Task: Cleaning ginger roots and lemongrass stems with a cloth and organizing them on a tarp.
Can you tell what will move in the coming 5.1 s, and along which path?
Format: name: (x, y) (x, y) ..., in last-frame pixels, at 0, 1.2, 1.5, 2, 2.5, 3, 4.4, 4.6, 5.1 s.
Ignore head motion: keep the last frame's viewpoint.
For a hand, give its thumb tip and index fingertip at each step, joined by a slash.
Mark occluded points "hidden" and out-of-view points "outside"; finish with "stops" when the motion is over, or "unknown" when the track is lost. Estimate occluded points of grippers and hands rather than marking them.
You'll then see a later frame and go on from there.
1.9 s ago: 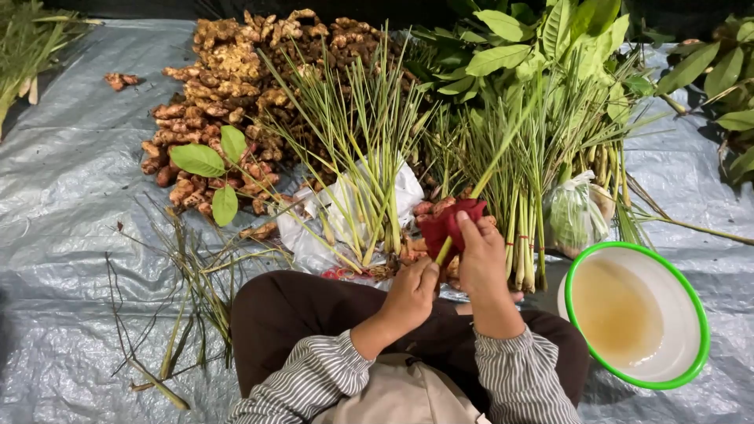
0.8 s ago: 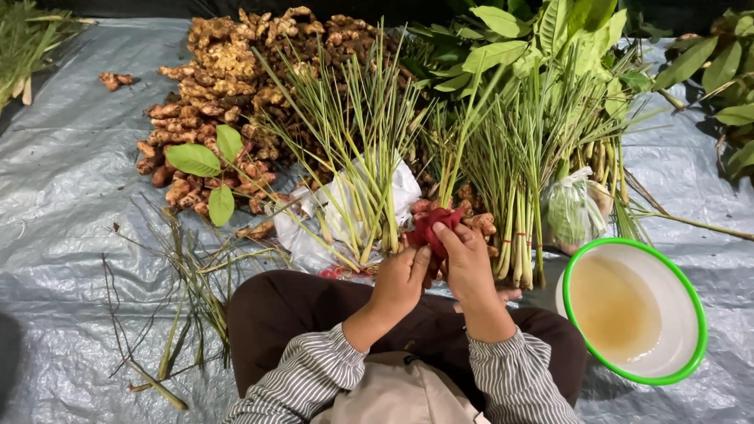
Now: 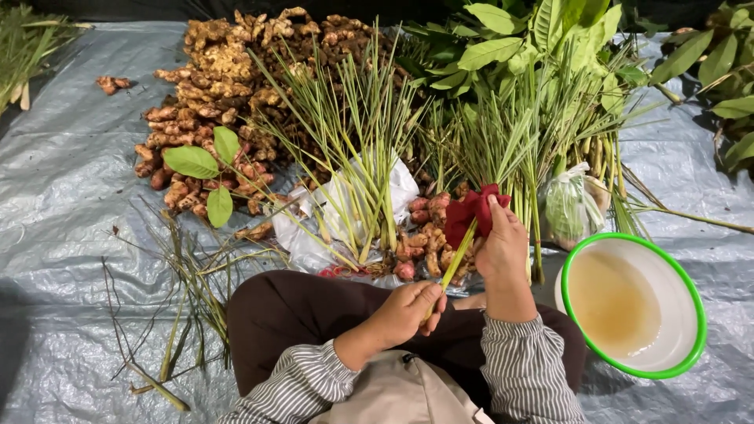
dark red cloth: (471, 213) (468, 215) (476, 211) (455, 218) (471, 214) (435, 225) stops
long lemongrass stalk: (490, 194) (486, 193) (488, 187) (469, 174) (486, 192) (460, 168) (373, 142) (375, 143) (370, 133)
left hand: (437, 289)/(438, 311) (449, 280)/(444, 312) (445, 273)/(443, 315) (447, 258)/(436, 285) (450, 286)/(434, 302) (433, 235)/(438, 275) (397, 150)/(408, 159) (417, 178)/(421, 174) (406, 163)/(413, 153)
right hand: (496, 200)/(488, 200) (486, 197)/(489, 206) (492, 204)/(488, 213) (454, 216)/(446, 224) (485, 204)/(480, 206) (444, 219)/(443, 228) (435, 225)/(429, 214) (437, 223)/(427, 228) (438, 228)/(431, 229)

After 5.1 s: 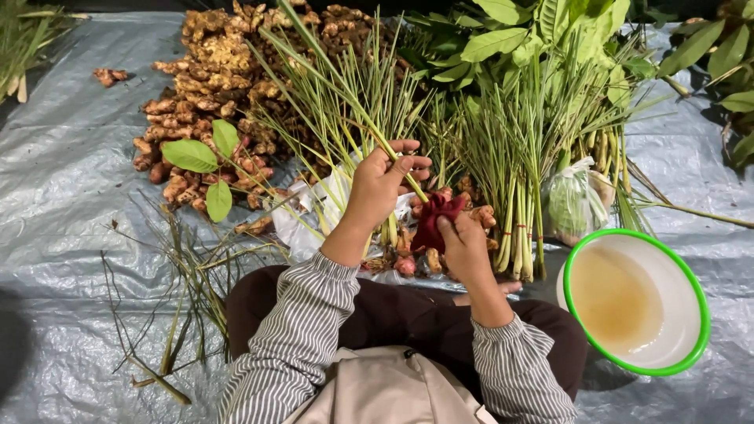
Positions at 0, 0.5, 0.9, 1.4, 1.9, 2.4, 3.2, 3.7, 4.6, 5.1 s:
dark red cloth: (436, 220) (435, 228) (453, 215) (432, 232) (426, 232) (429, 230) (436, 224) (420, 246) (459, 218) (439, 212)
long lemongrass stalk: (370, 125) (387, 124) (389, 132) (398, 124) (427, 131) (423, 133) (410, 125) (403, 125) (483, 181) (456, 167)
left hand: (407, 156)/(413, 145) (412, 155)/(413, 144) (412, 152)/(407, 159) (422, 163)/(413, 167) (433, 171)/(436, 171) (427, 172)/(438, 171) (444, 199)/(438, 175) (410, 163)/(410, 138) (443, 239)/(434, 270) (432, 240)/(430, 267)
right hand: (439, 222)/(432, 223) (445, 218)/(438, 214) (479, 205)/(467, 200) (450, 216)/(436, 222) (436, 220)/(427, 222) (424, 238)/(422, 226) (440, 221)/(431, 221) (420, 242)/(425, 246) (472, 201)/(467, 201) (438, 216)/(442, 201)

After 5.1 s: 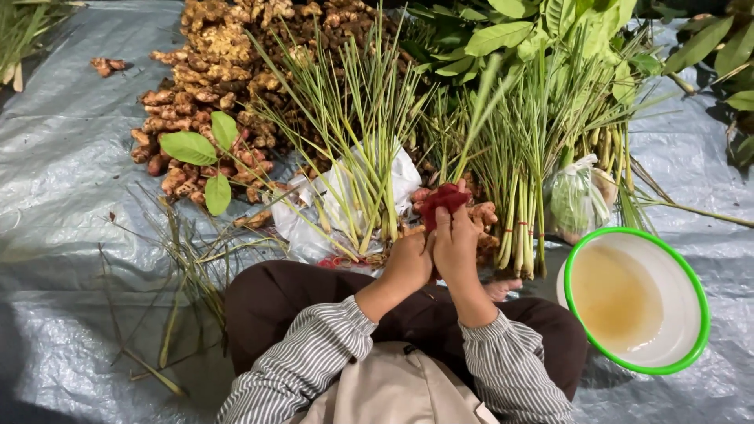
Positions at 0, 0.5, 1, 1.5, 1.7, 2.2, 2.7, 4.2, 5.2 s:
dark red cloth: (444, 205) (468, 200) (464, 193) (450, 212) (466, 205) (478, 199) (440, 211) (476, 204) (450, 213)
long lemongrass stalk: (463, 159) (487, 167) (483, 166) (473, 170) (486, 179) (501, 176) (461, 165) (490, 178) (466, 174)
left hand: (437, 233)/(434, 260) (448, 262)/(436, 284) (443, 253)/(440, 285) (445, 243)/(440, 272) (454, 265)/(447, 293) (446, 264)/(447, 289) (438, 227)/(433, 256) (450, 279)/(443, 308) (446, 264)/(442, 276)
right hand: (443, 209)/(448, 193) (478, 193)/(471, 187) (465, 196)/(476, 165) (460, 199)/(474, 188) (478, 192)/(492, 180) (494, 187)/(517, 171) (448, 208)/(460, 192) (495, 192)/(500, 183) (468, 197)/(467, 193)

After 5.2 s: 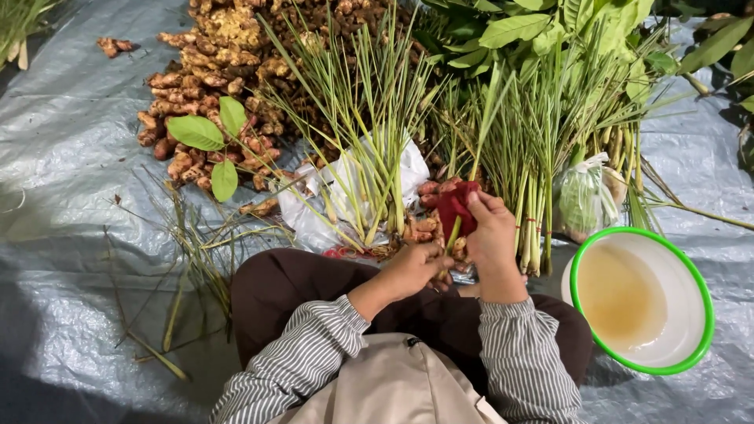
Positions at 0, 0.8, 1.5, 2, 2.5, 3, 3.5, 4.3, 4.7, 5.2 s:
dark red cloth: (457, 207) (540, 191) (525, 192) (517, 194) (514, 192) (510, 196) (508, 197) (507, 194) (503, 194) (422, 226)
long lemongrass stalk: (475, 168) (495, 215) (343, 147) hidden hidden hidden hidden hidden hidden hidden
bunch of lemongrass stalks: (345, 153) (345, 153) (345, 153) (336, 133) (322, 122) (315, 144) (318, 144) (340, 114) (338, 113) (362, 101)
left hand: (452, 259)/(447, 271) (386, 268)/(390, 277) (381, 189)/(373, 201) (358, 160)/(340, 166) (340, 152)/(332, 150) (340, 184)/(335, 178) (341, 190)/(334, 180) (354, 139)/(358, 130) (358, 137)/(363, 134) (395, 122)/(403, 113)
right hand: (476, 192)/(475, 188) (572, 182)/(574, 182) (553, 180)/(555, 176) (542, 183)/(545, 177) (539, 181)/(541, 176) (532, 184)/(537, 181) (531, 186)/(537, 182) (530, 184)/(534, 178) (525, 184)/(530, 179) (444, 208)/(440, 205)

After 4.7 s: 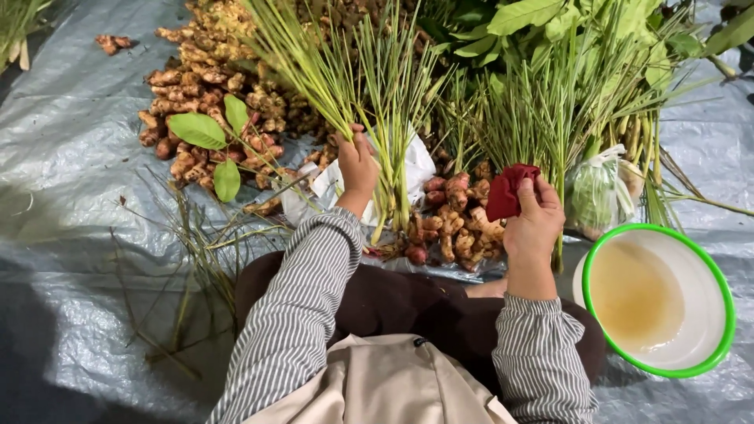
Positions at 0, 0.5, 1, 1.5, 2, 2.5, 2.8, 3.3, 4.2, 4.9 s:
dark red cloth: (510, 191) (425, 224) (439, 219) (450, 210) (453, 211) (450, 213) (450, 213) (453, 210) stops
bunch of lemongrass stalks: (335, 110) (358, 98) (378, 98) (371, 131) stops
sprig with three green leaves: (223, 140) (223, 140) (223, 140) (223, 140) (223, 140) (223, 140) (223, 140) (223, 140) (237, 135) (282, 92)
left hand: (357, 134)/(363, 130) (394, 118)/(403, 108) (412, 136)/(414, 123) (385, 185)/(371, 170) (359, 179)/(357, 174) (350, 208)/(336, 205) (356, 184)/(354, 190) (398, 166)/(381, 165) (346, 177)/(343, 179) (393, 159)/(385, 153)
right hand: (533, 179)/(539, 174) (448, 205)/(444, 202) (459, 202)/(456, 199) (473, 197)/(470, 193) (475, 197)/(471, 190) (473, 199)/(470, 193) (473, 198)/(468, 193) (474, 195)/(471, 189) stops

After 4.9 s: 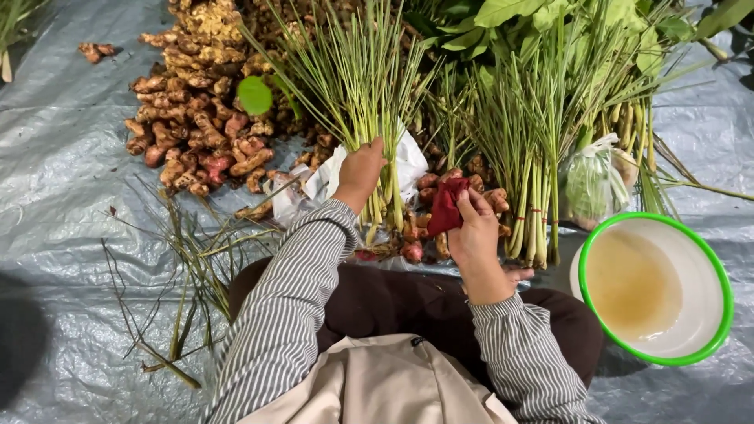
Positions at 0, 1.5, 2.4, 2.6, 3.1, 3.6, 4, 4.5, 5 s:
dark red cloth: (447, 206) (512, 197) (448, 197) (465, 191) (460, 212) (475, 205) (454, 198) (451, 211) (458, 202)
sprig with three green leaves: (269, 94) (249, 104) stops
thin lemongrass stalk: (454, 132) (453, 117) (462, 143) (454, 156) (468, 175) (480, 189) (458, 162) (462, 172) (462, 183)
left hand: (384, 159)/(377, 152) (458, 152)/(457, 143) (439, 194)/(435, 185) (440, 194)/(435, 182) (442, 223)/(440, 215) (435, 267)/(442, 243) (433, 208)/(432, 209) (436, 226)/(427, 227) (431, 251)/(430, 258)
right hand: (467, 191)/(464, 184) (544, 189)/(540, 180) (450, 194)/(456, 179) (487, 192)/(476, 180) (460, 195)/(465, 195) (486, 186)/(480, 182) (461, 193)/(456, 191) (447, 193)/(452, 202) (466, 180)/(468, 189)

